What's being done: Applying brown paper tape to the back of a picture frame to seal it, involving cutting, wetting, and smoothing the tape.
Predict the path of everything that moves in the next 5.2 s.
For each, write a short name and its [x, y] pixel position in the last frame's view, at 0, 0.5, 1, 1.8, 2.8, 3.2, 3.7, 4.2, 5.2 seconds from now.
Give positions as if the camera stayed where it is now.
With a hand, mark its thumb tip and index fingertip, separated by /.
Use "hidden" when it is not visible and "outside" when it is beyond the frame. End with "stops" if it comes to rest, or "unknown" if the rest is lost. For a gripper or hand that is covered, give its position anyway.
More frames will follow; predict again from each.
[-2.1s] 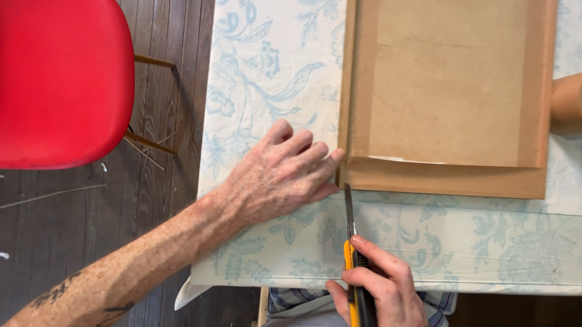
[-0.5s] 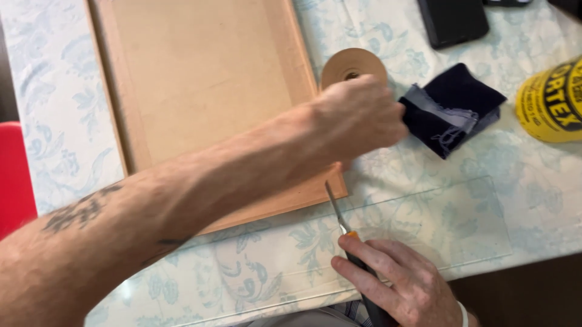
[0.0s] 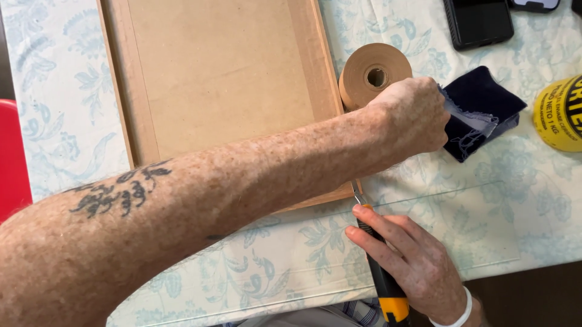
yellow and black utility knife: [376, 247] [384, 249] [381, 243] [382, 262] outside [569, 197] [579, 175] stops
left hand: [394, 128]/[397, 133] [394, 131]/[398, 131] [397, 133]/[400, 131] [392, 127]/[403, 129] [363, 152]/[376, 128] [329, 222]/[318, 212] [229, 271]/[213, 244] [193, 267]/[163, 240] [193, 279]/[154, 250]
right hand: [371, 239]/[351, 226] [367, 241]/[363, 224] [358, 222]/[359, 210] [356, 253]/[363, 239] outside [550, 205]/[573, 170] [509, 201]/[522, 189] [348, 207]/[350, 198] [191, 239]/[175, 228]

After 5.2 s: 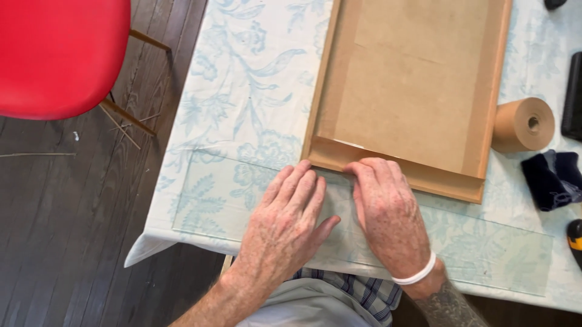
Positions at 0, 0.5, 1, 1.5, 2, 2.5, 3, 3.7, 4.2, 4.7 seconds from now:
left hand: [340, 217]/[321, 178] [328, 204]/[320, 196] [313, 178]/[322, 159] [320, 165]/[317, 167] [314, 171]/[311, 166] [297, 156]/[300, 159] [304, 167]/[311, 160] [310, 168]/[306, 171] [316, 166]/[311, 164] [309, 165]/[306, 167]
right hand: [354, 182]/[347, 167] [338, 178]/[327, 166] [386, 193]/[390, 181] [468, 208]/[480, 202] [420, 193]/[424, 188] [325, 176]/[324, 165] [329, 177]/[330, 167] [465, 209]/[476, 203] [423, 200]/[429, 192] [371, 188]/[373, 180]

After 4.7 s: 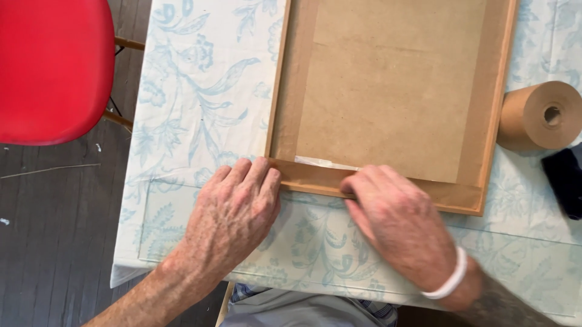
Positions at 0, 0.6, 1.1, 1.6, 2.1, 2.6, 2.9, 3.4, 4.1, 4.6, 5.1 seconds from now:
dark navy cloth: [566, 183] [566, 183] [566, 183] outside [479, 288] [514, 279] [398, 204] [381, 165] [323, 153] [324, 142] [327, 153]
left hand: [271, 183]/[268, 186] [275, 186]/[264, 185] [278, 190]/[272, 184] [352, 262]/[352, 227] outside outside [374, 284]/[366, 252] [341, 243]/[318, 199] [341, 245]/[321, 195] stops
right hand: [345, 203]/[346, 194] [400, 212]/[404, 203] [476, 226]/[470, 214] outside outside [553, 308]/[565, 282] [409, 244]/[384, 231] [372, 197]/[339, 186] [279, 179]/[262, 174] [286, 167]/[265, 164] [291, 171]/[269, 166]

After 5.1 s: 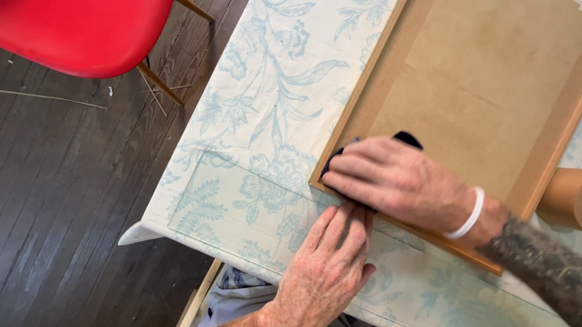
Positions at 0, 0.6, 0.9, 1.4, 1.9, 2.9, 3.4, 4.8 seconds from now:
dark navy cloth: [369, 171] [393, 181] [441, 201] [544, 252] [574, 262] [501, 237] [445, 212] [335, 172]
left hand: [369, 266]/[368, 212] [370, 253]/[367, 215] [376, 258]/[371, 213] [390, 256]/[380, 217] [400, 263]/[381, 221] [398, 251]/[379, 212] [385, 241]/[375, 206] [396, 261]/[370, 217]
right hand: [348, 182]/[331, 171] [372, 201]/[350, 185] [417, 219]/[392, 209] [514, 260]/[482, 251] [536, 272]/[513, 264] [489, 246]/[462, 232] [441, 225]/[420, 212] [338, 169]/[327, 167]

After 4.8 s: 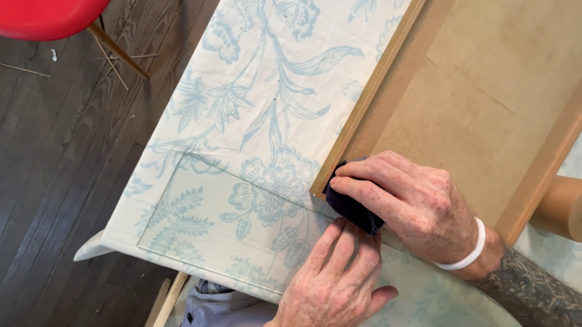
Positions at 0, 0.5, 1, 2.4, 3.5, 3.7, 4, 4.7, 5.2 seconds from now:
dark navy cloth: [356, 200] [414, 156] [349, 185] [360, 240] [358, 235] [414, 260] [486, 302] [458, 247] [463, 234]
left hand: [401, 282]/[374, 232] [398, 288]/[376, 229] [387, 289]/[371, 231] [340, 173]/[362, 132] [337, 167]/[361, 130] [340, 171]/[367, 134] [339, 170]/[370, 138] [341, 163]/[355, 139] [321, 207]/[348, 133]
right hand: [351, 188]/[336, 183] [387, 149]/[395, 130] [339, 184]/[329, 175] [335, 234]/[336, 219] [349, 235]/[336, 228] [397, 262]/[389, 254] [480, 291]/[466, 282] [447, 253]/[431, 239] [457, 229]/[431, 219]

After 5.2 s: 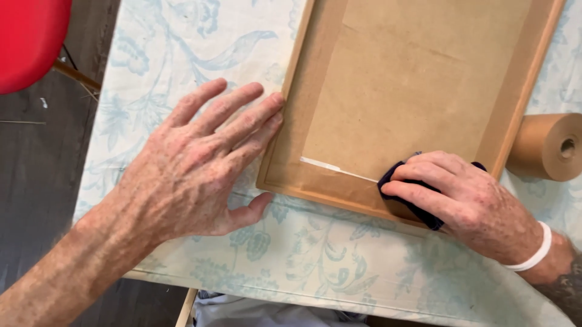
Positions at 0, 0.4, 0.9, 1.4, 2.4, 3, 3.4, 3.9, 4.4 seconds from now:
dark navy cloth: [419, 193] [313, 191] [338, 198] [311, 175] [416, 206] [521, 231] [563, 275] [553, 285] [551, 279]
left hand: [270, 192]/[276, 116] [272, 199]/[273, 122] [274, 197]/[272, 123] [272, 200]/[274, 129] [272, 199]/[285, 126] [264, 199]/[288, 126] [426, 261]/[452, 232] [437, 259]/[480, 230] [455, 267]/[473, 218]
right hand: [413, 189]/[387, 185] [303, 189]/[290, 181] [325, 201]/[301, 191] [294, 176]/[280, 161] [397, 215]/[380, 210] [512, 237]/[494, 228] [541, 270]/[548, 249] [535, 274]/[540, 259] [534, 272]/[537, 257]

